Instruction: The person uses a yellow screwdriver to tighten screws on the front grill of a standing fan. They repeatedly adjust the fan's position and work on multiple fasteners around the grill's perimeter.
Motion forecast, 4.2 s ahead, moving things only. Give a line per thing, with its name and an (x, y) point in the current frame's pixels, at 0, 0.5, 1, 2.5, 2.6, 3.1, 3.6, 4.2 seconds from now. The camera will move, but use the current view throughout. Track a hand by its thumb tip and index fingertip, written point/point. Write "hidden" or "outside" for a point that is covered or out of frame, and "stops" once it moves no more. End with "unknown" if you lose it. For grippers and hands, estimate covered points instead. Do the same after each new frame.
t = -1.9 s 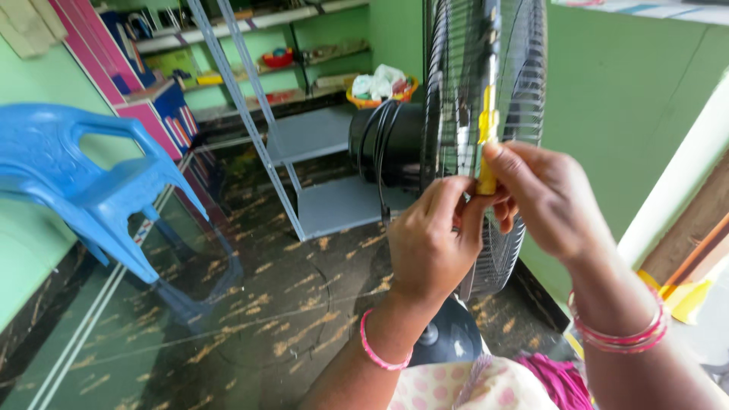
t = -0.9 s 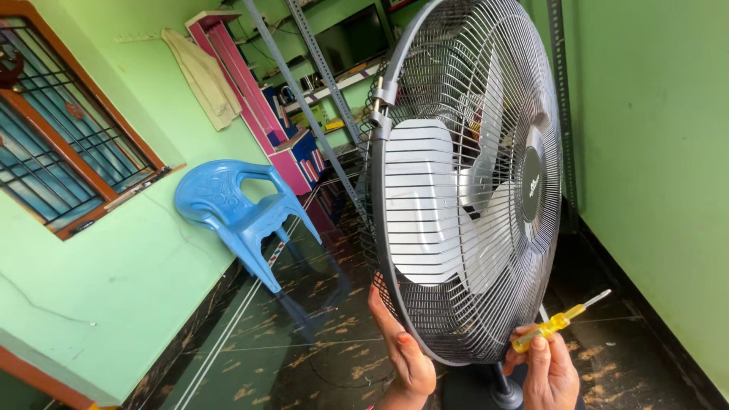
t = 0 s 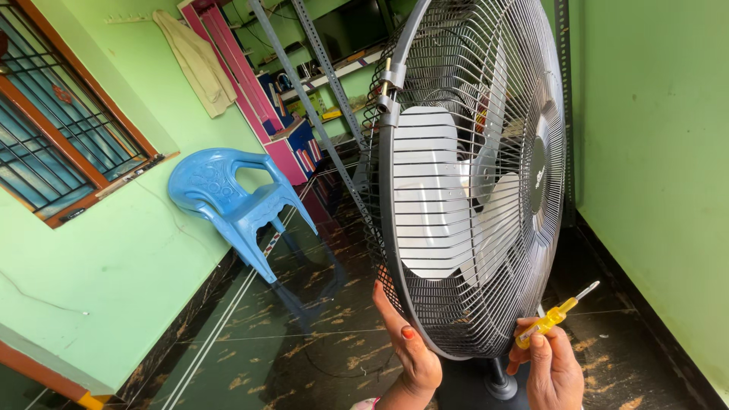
yellow screwdriver: (555, 317) (563, 320) (567, 319) (457, 174) (453, 172) (436, 173) (414, 177) (403, 181)
black standing fan: (465, 173) (466, 179) (455, 178) (406, 189) (410, 189) (406, 190) (402, 192) (345, 197)
left hand: (404, 327)/(381, 282) (410, 332)/(385, 284) (414, 335)/(396, 290) (371, 321)/(372, 293) (373, 322)/(374, 292) (372, 326)/(376, 298) (372, 328)/(378, 299) (359, 302)/(356, 273)
right hand: (540, 332)/(523, 325) (544, 340)/(530, 328) (547, 338)/(534, 327) (478, 231)/(472, 199) (474, 229)/(468, 198) (458, 228)/(454, 196) (426, 218)/(429, 194) (404, 209)/(414, 200)

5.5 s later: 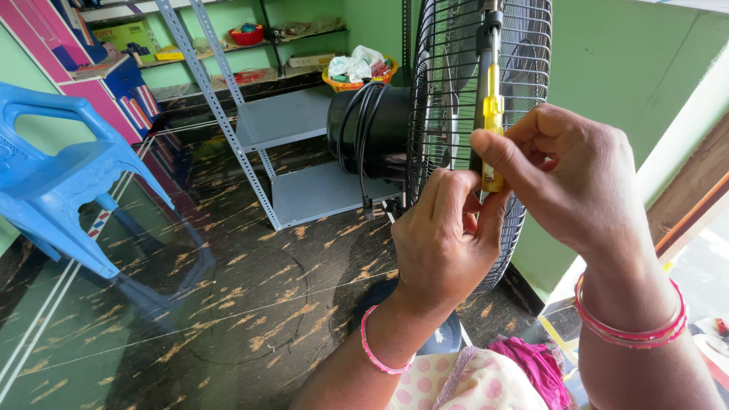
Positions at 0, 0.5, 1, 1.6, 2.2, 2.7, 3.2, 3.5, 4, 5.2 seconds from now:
yellow screwdriver: (493, 109) (489, 110) (493, 111) (490, 108) (493, 110) (485, 104) (485, 103) (480, 100) (485, 102) (492, 105)
left hand: (508, 185)/(479, 188) (495, 189)/(486, 192) (502, 186)/(484, 194) (503, 190)/(487, 193) (502, 192)/(482, 197) (476, 175)/(464, 187) (490, 182)/(484, 189) (479, 174)/(467, 180) (472, 180)/(492, 195) (502, 187)/(498, 189)
right hand: (480, 140)/(500, 147) (493, 126)/(494, 152) (483, 137)/(495, 152) (479, 133)/(511, 153) (494, 118)/(493, 151) (465, 131)/(485, 142) (483, 115)/(480, 147) (466, 133)/(481, 149) (493, 121)/(481, 151) (485, 128)/(487, 167)

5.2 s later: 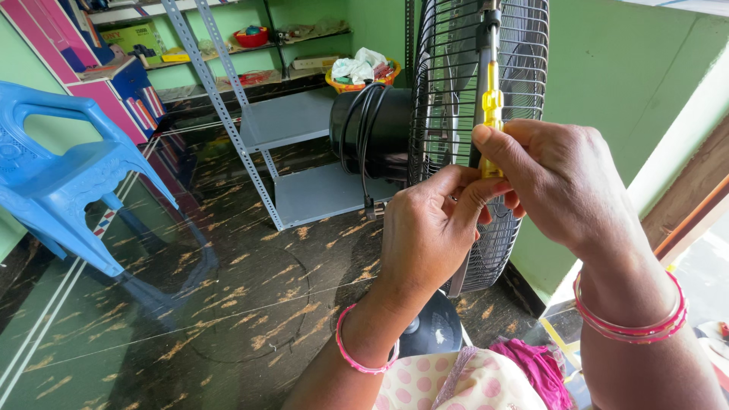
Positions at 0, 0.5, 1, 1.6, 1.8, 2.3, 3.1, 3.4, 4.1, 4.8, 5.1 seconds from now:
left hand: (502, 185)/(498, 187) (491, 180)/(483, 184) (478, 170)/(494, 194) (490, 165)/(485, 172) (489, 177)/(499, 187) (490, 177)/(480, 183) (497, 181)/(474, 192) (495, 176)/(486, 191) (492, 171)/(480, 191) (501, 168)/(507, 183) (511, 172)/(495, 183)
right hand: (486, 127)/(488, 166) (475, 129)/(496, 159) (489, 112)/(486, 167) (489, 123)/(486, 149) (495, 120)/(484, 156) (470, 143)/(497, 167) (472, 141)/(505, 162) (480, 125)/(490, 166) (489, 119)/(492, 153) (504, 110)/(484, 139) (486, 123)/(495, 143)

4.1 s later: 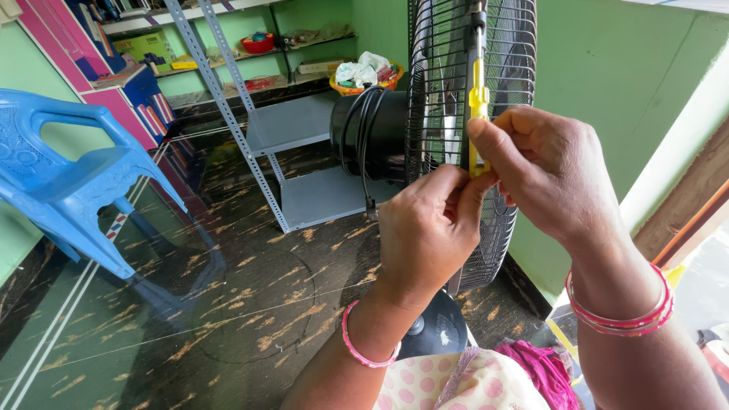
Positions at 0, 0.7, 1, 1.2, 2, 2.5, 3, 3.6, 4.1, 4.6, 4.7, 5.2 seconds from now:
left hand: (483, 172)/(472, 192) (491, 169)/(499, 184) (502, 173)/(486, 184) (499, 171)/(478, 192) (490, 171)/(476, 184) (484, 169)/(482, 182) (487, 176)/(476, 187) (482, 176)/(483, 187) (483, 171)/(479, 191) (486, 168)/(487, 175) (485, 167)/(472, 178) (493, 170)/(475, 179)
right hand: (479, 121)/(484, 154) (494, 111)/(477, 140) (476, 125)/(488, 144) (482, 114)/(483, 147) (473, 114)/(482, 154) (484, 104)/(476, 151) (474, 120)/(476, 161) (479, 121)/(483, 154) (482, 116)/(474, 152) (488, 112)/(469, 147) (475, 122)/(473, 153) (469, 125)/(479, 140)

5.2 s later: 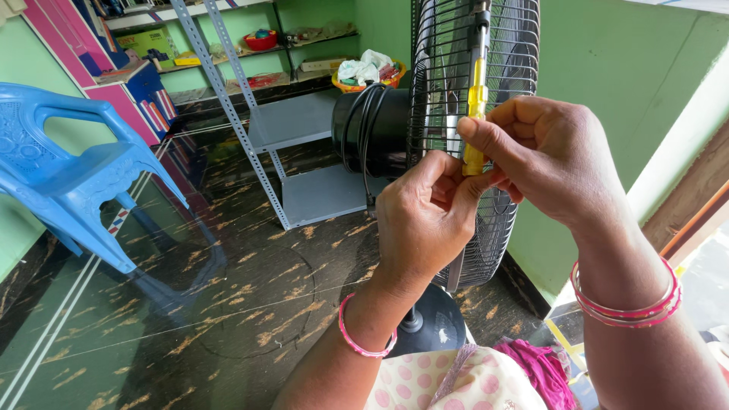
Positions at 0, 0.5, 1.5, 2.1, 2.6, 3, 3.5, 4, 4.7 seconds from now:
yellow screwdriver: (477, 97) (476, 97) hidden (520, 147) (596, 234) (543, 221) (553, 188) (557, 118) (540, 274)
black standing fan: (462, 126) (462, 126) (462, 126) (450, 109) (449, 116) (439, 124) (445, 127) (452, 121) (477, 130)
left hand: (490, 170)/(472, 178) (485, 167)/(489, 179) unknown
right hand: (466, 125)/(476, 140) (482, 116)/(471, 140) unknown

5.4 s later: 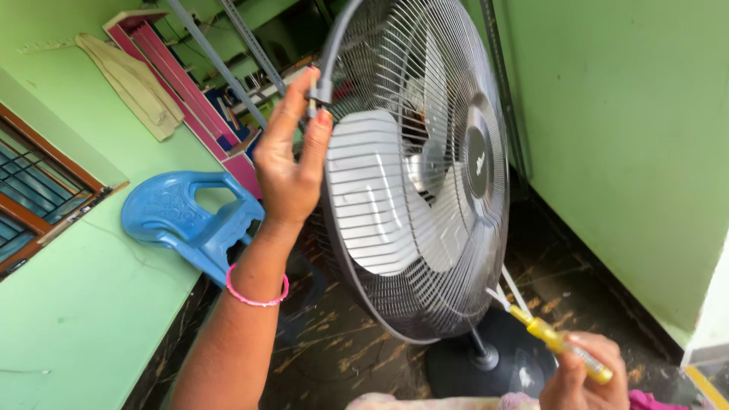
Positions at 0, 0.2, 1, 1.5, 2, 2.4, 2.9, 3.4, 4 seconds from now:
yellow screwdriver: (544, 333) (577, 311) (459, 348) (459, 353) (458, 362) (463, 362) (469, 365) (465, 363) (492, 296)
black standing fan: (410, 165) (421, 171) (393, 199) (392, 205) (410, 179) (417, 175) (419, 173) (417, 174) (397, 174)
left hand: (325, 112)/(308, 71) (306, 109)/(304, 94) (389, 329)/(357, 313) (393, 342)/(375, 330) (406, 335)/(356, 299) (405, 340)/(360, 308) (375, 313)/(326, 267) (369, 304)/(325, 263) (350, 286)/(302, 240)
right hand: (572, 345)/(573, 339) (605, 311)/(604, 311) (463, 313)/(461, 316) (465, 319)/(459, 321) (462, 323)/(458, 329) (466, 322)/(459, 330) (473, 326)/(469, 336) (466, 323)/(462, 330) (499, 263)/(490, 266)

